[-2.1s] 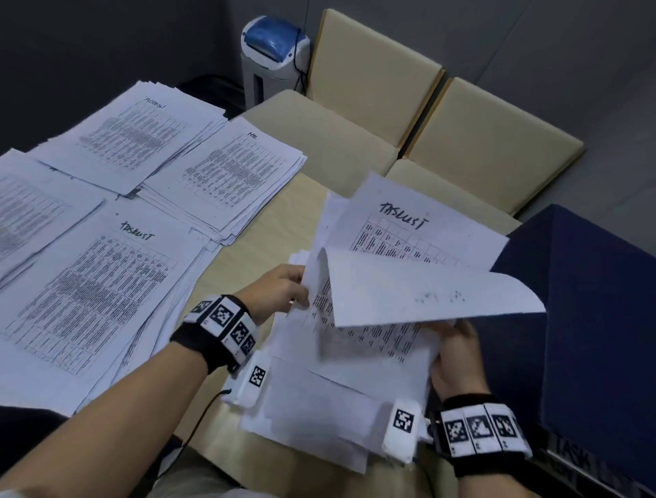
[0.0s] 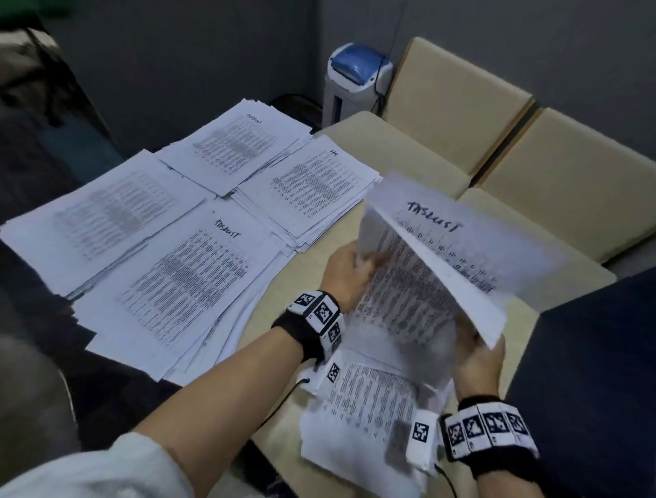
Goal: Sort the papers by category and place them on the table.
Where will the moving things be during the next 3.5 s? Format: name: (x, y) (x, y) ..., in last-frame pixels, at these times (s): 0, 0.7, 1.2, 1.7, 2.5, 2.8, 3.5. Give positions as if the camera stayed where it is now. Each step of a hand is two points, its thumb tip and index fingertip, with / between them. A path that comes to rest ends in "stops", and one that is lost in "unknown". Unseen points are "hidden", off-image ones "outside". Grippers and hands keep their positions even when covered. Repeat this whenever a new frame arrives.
bunch of sheets marked Task List: (415, 287) (194, 259) (193, 266) stops
bunch of sheets marked IT: hidden (335, 345) (335, 345) (377, 370) (388, 367) (373, 369) (388, 365)
left hand: (389, 251)/(384, 254) (169, 261)/(167, 255) (210, 243)/(199, 217) (355, 325)/(341, 317) (340, 291)/(337, 299) (332, 318)/(345, 317) (358, 299)/(338, 302)
right hand: (453, 317)/(467, 305) (342, 302)/(348, 300) (405, 399)/(408, 397) (425, 377)/(444, 381) (446, 392)/(452, 386) (438, 381)/(443, 381) (453, 366)/(444, 367)

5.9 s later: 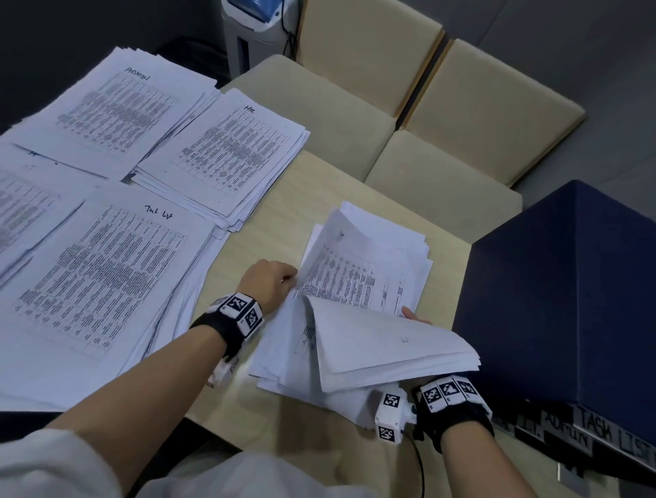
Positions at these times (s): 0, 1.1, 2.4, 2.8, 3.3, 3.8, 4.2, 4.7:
bunch of sheets marked IT: (354, 329) (359, 320) (370, 219) (215, 216) outside outside stops
bunch of sheets marked HR: hidden (336, 292) (336, 292) (336, 292) (336, 292) (336, 292) (336, 292) (357, 316)
left hand: (294, 277)/(287, 288) (295, 296)/(320, 282) (306, 260)/(306, 259) (145, 259)/(144, 254) outside outside (138, 206)/(137, 209) (324, 296)/(302, 271)
right hand: (397, 308)/(399, 305) (405, 320)/(405, 313) (401, 270)/(402, 262) (294, 279)/(285, 288) (230, 315)/(234, 319) (243, 305)/(245, 310) (371, 312)/(369, 312) (404, 323)/(427, 323)

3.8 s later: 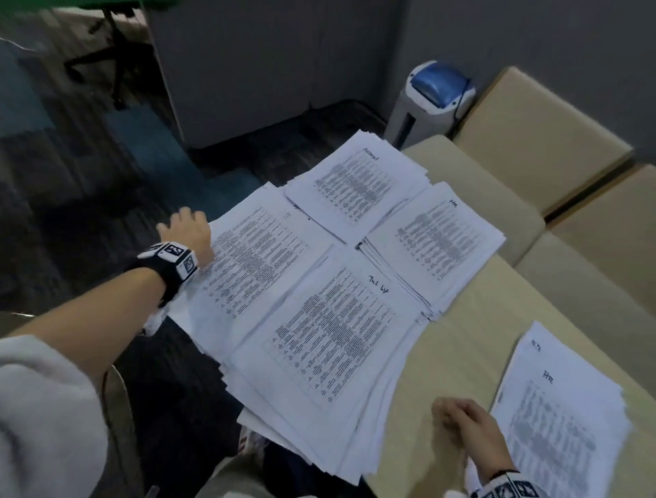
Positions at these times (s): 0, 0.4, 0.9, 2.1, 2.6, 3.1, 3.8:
bunch of sheets marked HR: (548, 436) (548, 436) (545, 459) (569, 483) (556, 486) (556, 473) (578, 470)
left hand: (205, 251)/(196, 223) (420, 304)/(414, 303) (526, 428)/(494, 386) (498, 414)/(509, 423) (490, 415)/(481, 416) (501, 429)/(499, 420) (541, 432)/(521, 407)
right hand: (442, 405)/(441, 409) (577, 468)/(573, 467) (607, 495)/outside outside outside outside/(596, 497) outside/(603, 493)

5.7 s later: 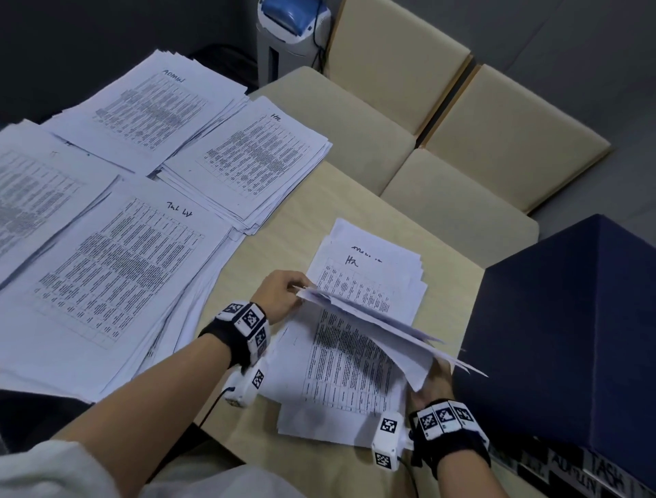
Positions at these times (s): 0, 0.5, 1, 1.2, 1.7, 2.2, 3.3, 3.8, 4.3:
bunch of sheets marked HR: (354, 339) (362, 342) (354, 343) (357, 321) (398, 268) (301, 178) (248, 170) stops
bunch of sheets marked TASKLIST: hidden hidden (341, 324) (341, 324) (341, 324) (341, 324) (341, 324) (359, 346) (368, 365)
left hand: (302, 298)/(310, 296) (311, 280)/(290, 297) (285, 311)/(304, 313) (330, 292)/(327, 285) (350, 261)/(331, 254) (234, 177)/(237, 182) (318, 280)/(304, 269) (306, 300)/(292, 286) (307, 309)/(289, 309)

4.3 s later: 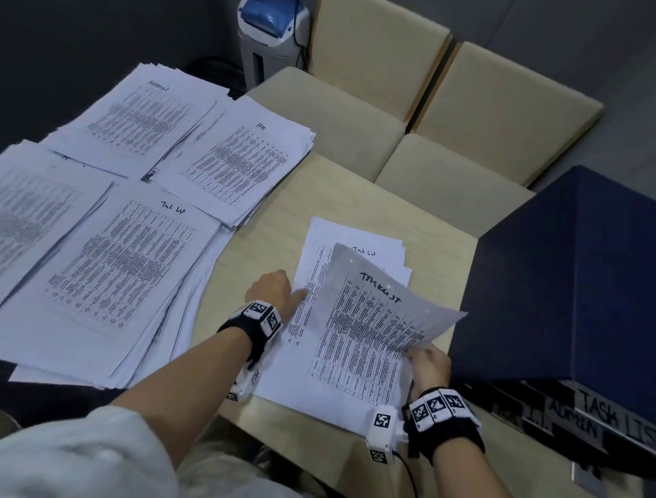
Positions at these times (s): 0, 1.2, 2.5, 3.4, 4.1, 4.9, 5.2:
bunch of sheets marked TASKLIST: (364, 337) (360, 328) (345, 324) (355, 311) (356, 318) (336, 311) (310, 267)
left hand: (302, 289)/(284, 291) (291, 261)/(279, 270) (281, 271)/(274, 282) (315, 284)/(281, 283) (307, 269)/(287, 283) (291, 248)/(300, 256) (266, 268)/(260, 262)
right hand: (410, 359)/(405, 356) (398, 350)/(394, 341) (382, 327)/(384, 322) (394, 318)/(407, 318) (415, 324)/(416, 319) (372, 299)/(378, 294) (351, 260)/(361, 256)

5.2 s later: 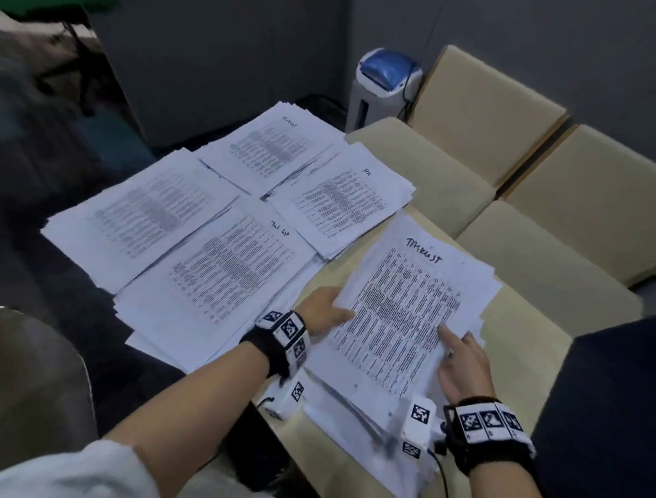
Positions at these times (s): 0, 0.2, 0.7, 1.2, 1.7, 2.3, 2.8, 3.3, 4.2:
bunch of sheets marked TASKLIST: (395, 320) (353, 289) (218, 279) stops
bunch of sheets marked Admin: (374, 436) (374, 436) (374, 436) (374, 436) (448, 364) (447, 389) (432, 404) (434, 406) (432, 390)
left hand: (360, 312)/(349, 302) (310, 279)/(311, 271) (179, 269)/(170, 244) (356, 323)/(350, 308) (376, 321)/(367, 329) (353, 330)/(372, 334) (360, 316)/(336, 329) (343, 333)/(362, 333) (350, 333)/(364, 341)
right hand: (441, 327)/(448, 324) (416, 312)/(415, 310) (402, 362)/(401, 366) (441, 389)/(458, 399) (464, 387)/(455, 400) (463, 399)/(465, 396) (463, 416)/(462, 408) (457, 408)/(462, 395) (461, 399)/(465, 395)

